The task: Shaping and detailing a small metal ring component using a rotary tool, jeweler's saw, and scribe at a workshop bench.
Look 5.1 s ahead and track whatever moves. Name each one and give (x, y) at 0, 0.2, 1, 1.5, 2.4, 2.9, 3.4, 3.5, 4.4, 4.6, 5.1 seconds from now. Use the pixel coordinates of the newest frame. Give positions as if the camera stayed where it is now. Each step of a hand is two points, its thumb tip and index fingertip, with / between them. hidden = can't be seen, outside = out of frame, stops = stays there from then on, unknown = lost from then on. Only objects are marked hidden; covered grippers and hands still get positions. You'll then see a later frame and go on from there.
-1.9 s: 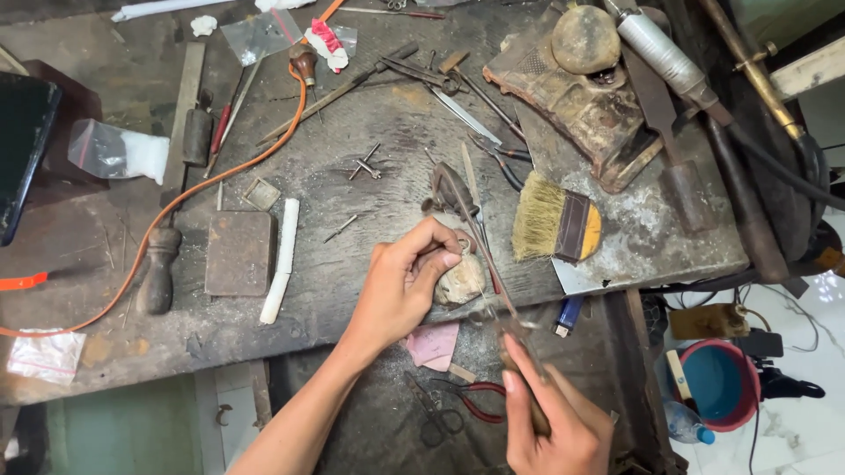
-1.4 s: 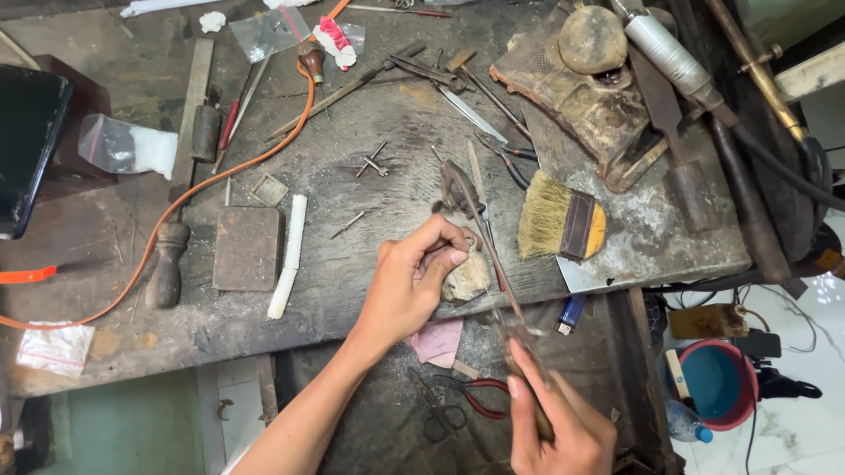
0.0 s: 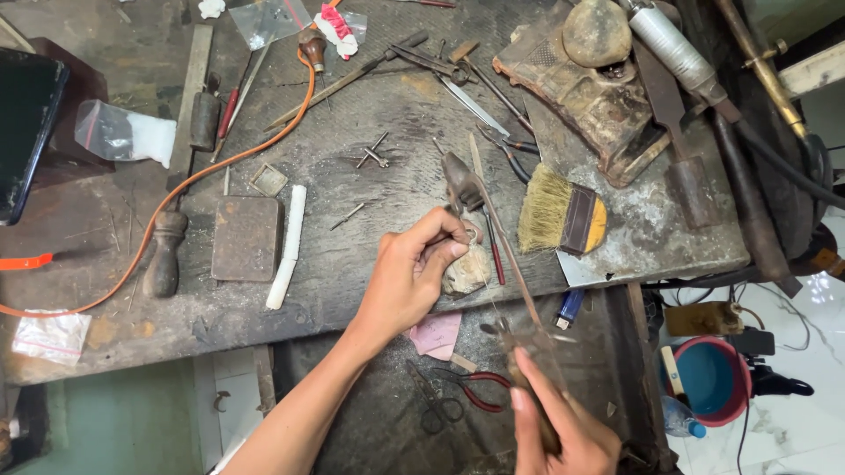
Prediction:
jeweler's saw with wooden handle: (523, 294) (520, 281) (523, 296) (519, 291) (520, 299) (513, 280) (517, 300) (514, 290) (521, 299) (517, 283) (531, 299)
right hand: (522, 386)/(520, 355) (509, 363)/(512, 326) (519, 384)/(517, 353) (506, 374)/(515, 340) (518, 386)/(519, 354) (507, 361)/(510, 326) (523, 385)/(518, 356) (513, 373)/(515, 341) (522, 385)/(520, 355) (509, 363)/(511, 329) (517, 395)/(523, 362)

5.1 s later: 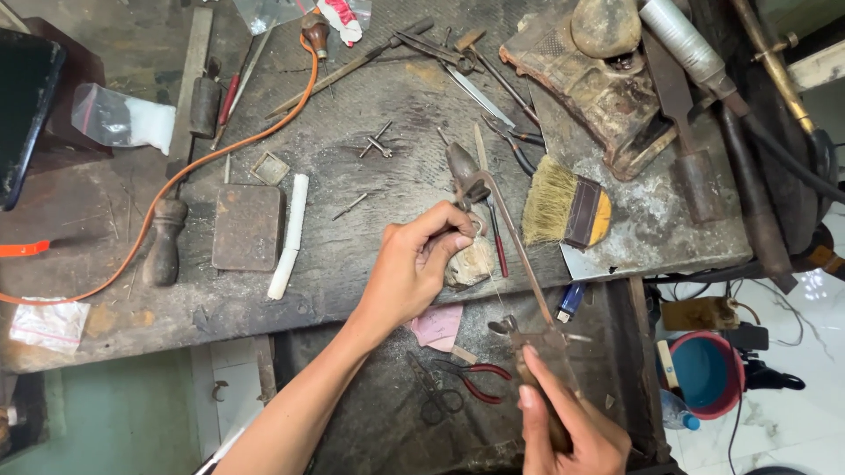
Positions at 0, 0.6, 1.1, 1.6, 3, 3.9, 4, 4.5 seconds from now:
jeweler's saw with wooden handle: (537, 293) (533, 291) (533, 279) (538, 295) (530, 277) (530, 283) (529, 279) (532, 286)
right hand: (522, 389)/(528, 356) (522, 386)/(523, 352) (518, 369)/(522, 330) (528, 391)/(527, 356) (517, 368)/(521, 330) (519, 376)/(526, 338) (520, 373)/(526, 336) (524, 381)/(530, 344)

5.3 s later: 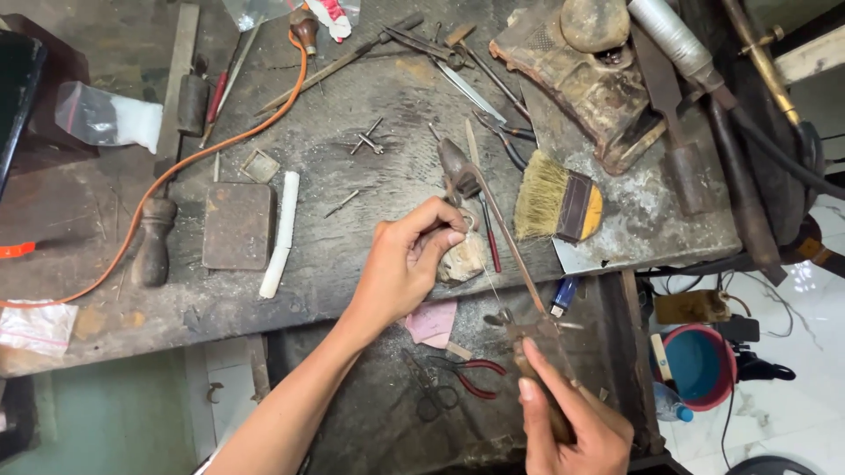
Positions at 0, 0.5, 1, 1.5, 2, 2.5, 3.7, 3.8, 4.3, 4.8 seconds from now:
jeweler's saw with wooden handle: (529, 285) (531, 269) (546, 253) (544, 251) (545, 250) (544, 247) (524, 236) (525, 235) (523, 238) (529, 248)
left hand: (458, 231)/(458, 239) (463, 227)/(479, 227) (462, 231)/(481, 203) (459, 241)/(479, 203) (459, 233)/(461, 214) (466, 230)/(457, 233) (463, 232)/(440, 238) stops
right hand: (526, 379)/(530, 347) (528, 368)/(529, 324) (530, 355)/(531, 309) (527, 355)/(529, 306) (527, 353)/(525, 305) (523, 358)/(523, 306) (513, 339)/(513, 294) (515, 339)/(516, 293) (512, 338)/(512, 294) (513, 353)/(516, 307)

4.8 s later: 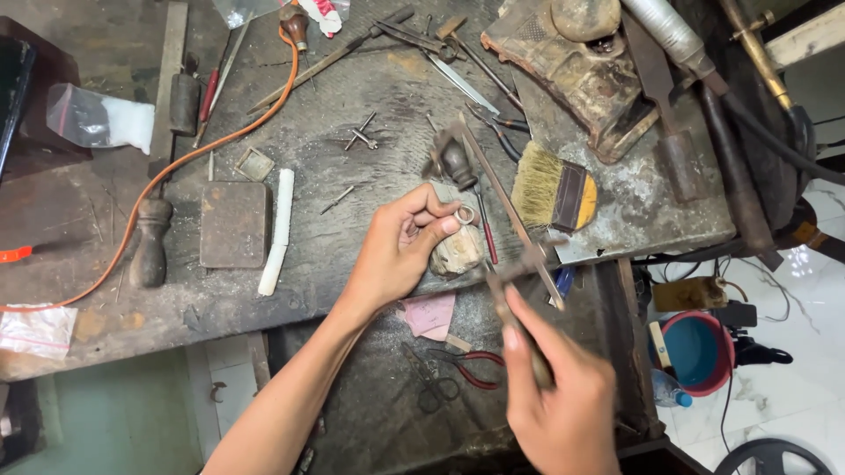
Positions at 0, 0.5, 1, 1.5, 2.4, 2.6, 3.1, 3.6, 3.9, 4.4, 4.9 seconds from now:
jeweler's saw with wooden handle: (522, 234) (526, 240) (522, 235) (539, 248) (527, 240) (528, 243) (536, 265) (520, 233) (527, 242) (520, 235) (534, 223)
left hand: (458, 221)/(439, 230) (461, 222)/(437, 231) (460, 223)/(440, 232) (459, 221)/(440, 233) (459, 222)/(437, 233) (458, 222)/(441, 233) (458, 220)/(439, 231) (460, 221)/(438, 232) (460, 220)/(438, 232) (459, 219)/(439, 231) (452, 211)/(468, 197)
right hand: (508, 338)/(510, 292) (506, 345)/(512, 300) (507, 338)/(512, 294) (515, 359)/(516, 311) (500, 347)/(510, 301) (504, 347)/(510, 304) (509, 370)/(516, 326) (500, 330)/(505, 289) (503, 341)/(510, 302) (508, 337)/(513, 297) (512, 324)/(511, 278)

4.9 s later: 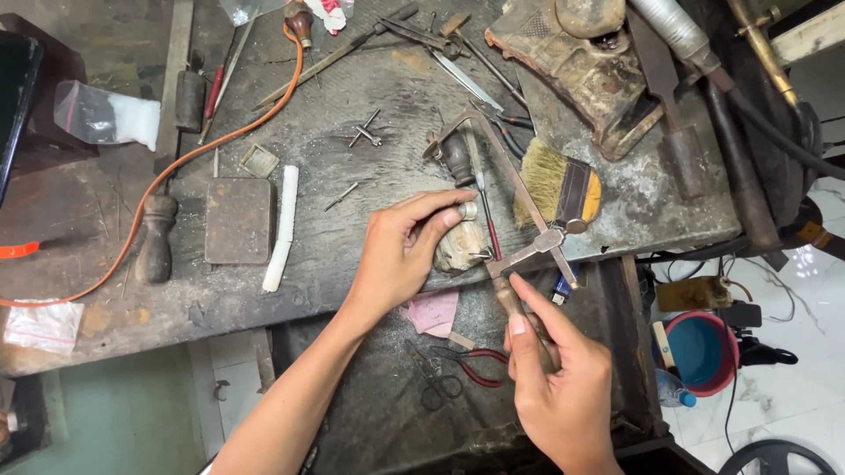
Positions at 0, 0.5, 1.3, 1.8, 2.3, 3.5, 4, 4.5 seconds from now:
small silver ring: (467, 210) (464, 210) (463, 212) (463, 210) (464, 212) (552, 279) hidden hidden
jeweler's saw with wooden handle: (539, 223) (540, 217) (542, 216) (536, 215) (512, 222) (564, 284) (454, 439) (355, 413)
left hand: (456, 210)/(472, 196) (458, 217)/(471, 202) (455, 216)/(476, 202) (459, 217)/(474, 206) (459, 221)/(472, 208) (425, 319)/(420, 303) unknown
right hand: (516, 324)/(515, 277) (523, 315)/(521, 272) (522, 310)/(521, 269) (513, 315)/(519, 269) (505, 319)/(512, 278) (605, 424)/(565, 356) outside (435, 304)/(433, 330)

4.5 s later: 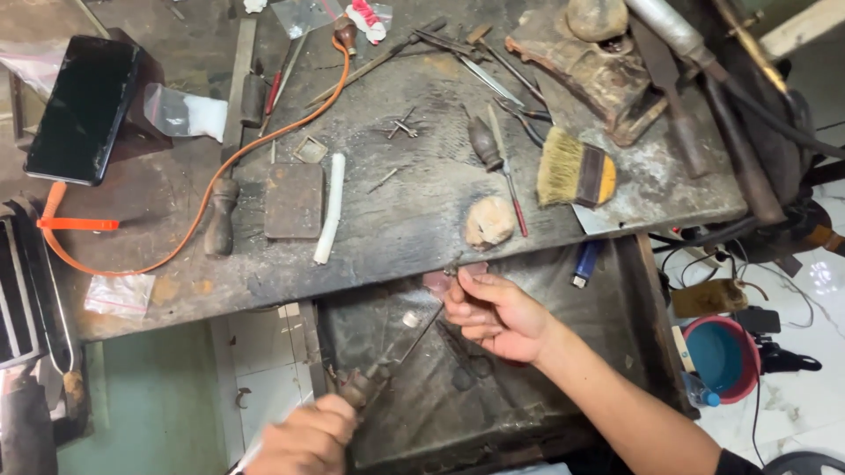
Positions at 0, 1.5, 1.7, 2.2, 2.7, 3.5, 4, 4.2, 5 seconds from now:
small silver ring: hidden (447, 337) (460, 337) (510, 338) (491, 308) (436, 266) (449, 286) (445, 284) (460, 292)
jeweler's saw with wooden handle: (396, 359) (445, 383) (502, 357) (528, 355) (525, 344) (523, 309) (513, 309) stops
thin red-handled needle file: hidden hidden hidden hidden hidden hidden outside outside (420, 4)
left hand: (305, 474)/outside (472, 423)/(466, 413) (527, 438)/(536, 426) (510, 352)/(506, 340) (485, 322)/(481, 312) (442, 272)/(441, 271) (452, 292)/(449, 291) (444, 286)/(444, 287) (456, 299)/(464, 290)
right hand: (460, 278)/(460, 300) (487, 414)/(457, 388) (528, 424)/(501, 383) (548, 413)/(518, 368) (549, 415)/(519, 359) (515, 358)/(503, 328) (462, 44)/(457, 54) (449, 10)/(454, 5) (444, 3)/outside

